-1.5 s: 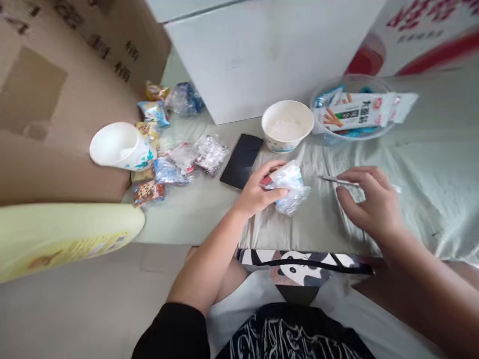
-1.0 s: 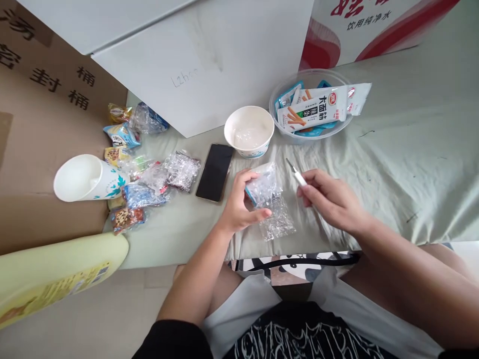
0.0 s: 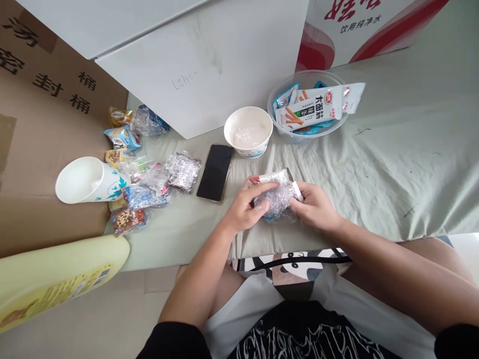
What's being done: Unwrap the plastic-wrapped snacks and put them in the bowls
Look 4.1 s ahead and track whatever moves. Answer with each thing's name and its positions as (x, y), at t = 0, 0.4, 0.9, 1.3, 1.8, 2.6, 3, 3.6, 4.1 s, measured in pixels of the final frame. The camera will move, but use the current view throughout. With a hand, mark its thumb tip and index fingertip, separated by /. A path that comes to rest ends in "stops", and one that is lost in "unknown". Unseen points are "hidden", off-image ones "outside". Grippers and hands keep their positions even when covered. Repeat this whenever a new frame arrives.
white utility knife: (296, 190) (301, 185) (301, 191) (300, 192) (300, 187) (301, 179) (298, 182) (292, 187) (289, 189)
left hand: (270, 200)/(277, 185) (274, 205)/(276, 182) (279, 209)/(269, 183) (277, 212)/(262, 184) (268, 204)/(274, 195) (269, 205)/(277, 197) (268, 207)/(275, 197) (268, 207)/(270, 199) (266, 208)/(269, 199)
right hand: (277, 199)/(282, 202) (279, 196)/(292, 197) (282, 199)/(293, 208) (282, 200)/(293, 208) unknown

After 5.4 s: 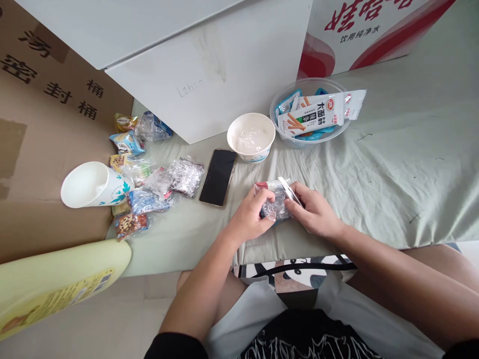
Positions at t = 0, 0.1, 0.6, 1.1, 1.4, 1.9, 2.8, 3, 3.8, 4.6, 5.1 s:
white utility knife: (291, 193) (291, 194) (291, 195) (290, 196) (291, 196) (308, 180) (324, 187) stops
blue and red snack packets: (274, 200) (274, 200) (274, 201) (274, 201) (273, 200) (281, 199) (288, 197) (281, 196) (289, 193) (291, 190) (288, 186)
clear plastic wrap: (275, 201) (275, 201) (275, 203) (274, 204) (275, 203) (287, 201) (268, 189) (265, 192) (265, 209) (269, 225) (268, 220)
left hand: (269, 214)/(272, 205) (269, 215)/(272, 205) (270, 215)/(272, 206) (270, 215)/(272, 206) (269, 214)/(272, 205) (275, 211)/(267, 185) (241, 190)/(240, 177) (255, 194)/(258, 181) (237, 192)/(237, 201) (286, 195)/(284, 179) (271, 195)/(283, 182)
right hand: (284, 201)/(287, 204) (284, 201)/(288, 204) (283, 202)/(288, 205) (283, 202)/(288, 204) (283, 202)/(287, 204) (305, 180)/(299, 174) (331, 176)/(319, 169) (297, 201)/(290, 189) (298, 205)/(280, 207) (285, 226)/(292, 232) (284, 223)/(290, 229)

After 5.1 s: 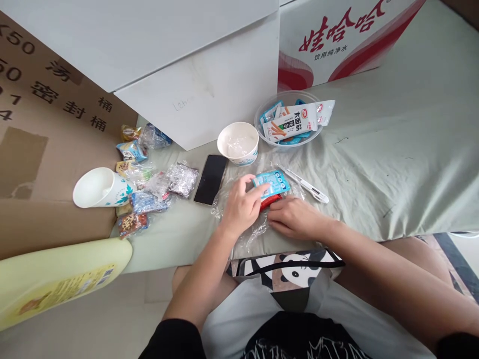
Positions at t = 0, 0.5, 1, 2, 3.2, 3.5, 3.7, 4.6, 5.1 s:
blue and red snack packets: (272, 186) (269, 187) (273, 189) (172, 172) (172, 175) (183, 176) (189, 175) (290, 118) (280, 125)
clear plastic wrap: (254, 217) (255, 219) (255, 220) (252, 195) (251, 198) (249, 200) (249, 198) (257, 193) (266, 185)
left hand: (257, 195)/(267, 183) (253, 203)/(265, 186) (259, 203)/(271, 190) (178, 177)/(169, 160) (177, 179)/(170, 175) (188, 181)/(180, 176) (196, 177)/(186, 171) (279, 122)/(282, 116) (262, 219)/(267, 205)
right hand: (268, 220)/(275, 226) (268, 219)/(275, 225) (268, 219)/(275, 226) (268, 218)/(278, 226) (267, 219)/(277, 228) (270, 209)/(271, 217) (271, 212)/(276, 220) (275, 215)/(272, 216) (275, 213)/(270, 211)

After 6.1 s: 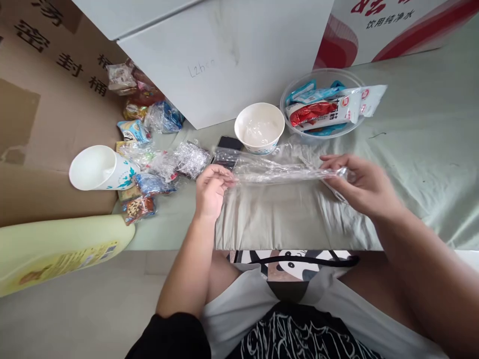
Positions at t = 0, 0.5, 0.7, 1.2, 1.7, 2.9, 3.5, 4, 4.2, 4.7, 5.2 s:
clear plastic wrap: (278, 172) (279, 179) (282, 181) (283, 178) (276, 190) (282, 195) (282, 195) (281, 196) (280, 196) (289, 196) (282, 181)
left hand: (230, 178)/(226, 174) (234, 174)/(228, 180) (237, 179)/(235, 181) (243, 179)/(239, 167) (262, 197)/(265, 195) (270, 199)/(270, 202) (271, 200)/(273, 204) (271, 202)/(274, 206) (275, 205)/(274, 205) (292, 246)/(290, 202) (279, 209)/(274, 201)
right hand: (321, 176)/(329, 178) (323, 174)/(333, 152) (329, 167)/(345, 142) (288, 202)/(278, 199) (291, 208)/(278, 208) (297, 203)/(296, 207) (293, 204)/(291, 207) (288, 208)/(285, 210) (287, 209)/(285, 211) (297, 194)/(300, 195) (293, 195)/(302, 202)

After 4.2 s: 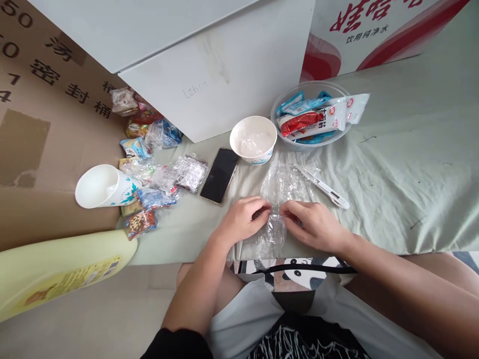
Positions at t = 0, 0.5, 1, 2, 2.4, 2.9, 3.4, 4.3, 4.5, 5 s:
clear plastic wrap: (277, 204) (286, 204) (277, 190) (274, 189) (270, 191) (273, 201) (267, 203) (276, 216) (281, 214) (279, 209)
left hand: (273, 213)/(272, 213) (292, 255)/(287, 209) (275, 218)/(271, 210) (274, 213)/(276, 198) (253, 201)/(263, 192) (254, 193)/(256, 196) (253, 199)/(259, 197) (277, 211)/(274, 209) (268, 208)/(270, 203) (275, 212)/(263, 196)
right hand: (285, 217)/(283, 219) (293, 201)/(296, 203) (289, 203)/(298, 210) (286, 209)/(285, 214) (283, 216)/(279, 210) (286, 214)/(282, 197) (280, 215)/(273, 206) (279, 213)/(284, 214) (287, 205)/(289, 202) (287, 211)/(291, 202)

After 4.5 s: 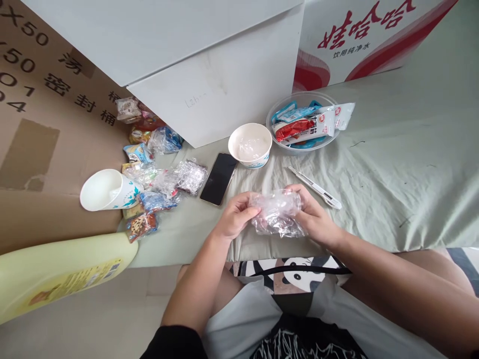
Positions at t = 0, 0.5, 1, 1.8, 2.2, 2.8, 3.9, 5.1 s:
white utility knife: (317, 189) (317, 189) (317, 189) (317, 189) (317, 189) (305, 177) (305, 185) (306, 172)
clear plastic wrap: (276, 212) (275, 209) (258, 150) (251, 143) stops
plastic-wrapped dark brown snack: (191, 177) (191, 177) (191, 177) (197, 176) (181, 174) (259, 192) (245, 184) (263, 198)
left hand: (264, 208)/(266, 203) (271, 212)/(260, 197) (250, 155)/(258, 151) (202, 183)/(189, 170) (202, 181)/(179, 163) (253, 190)/(245, 174) (245, 188)/(232, 170) (228, 185)/(231, 193)
right hand: (282, 205)/(284, 202) (282, 210)/(286, 202) (292, 197)/(290, 193) (283, 208)/(281, 206) (292, 199)/(288, 198) (303, 182)/(294, 180) (308, 188)/(303, 187) (316, 179)/(306, 179)

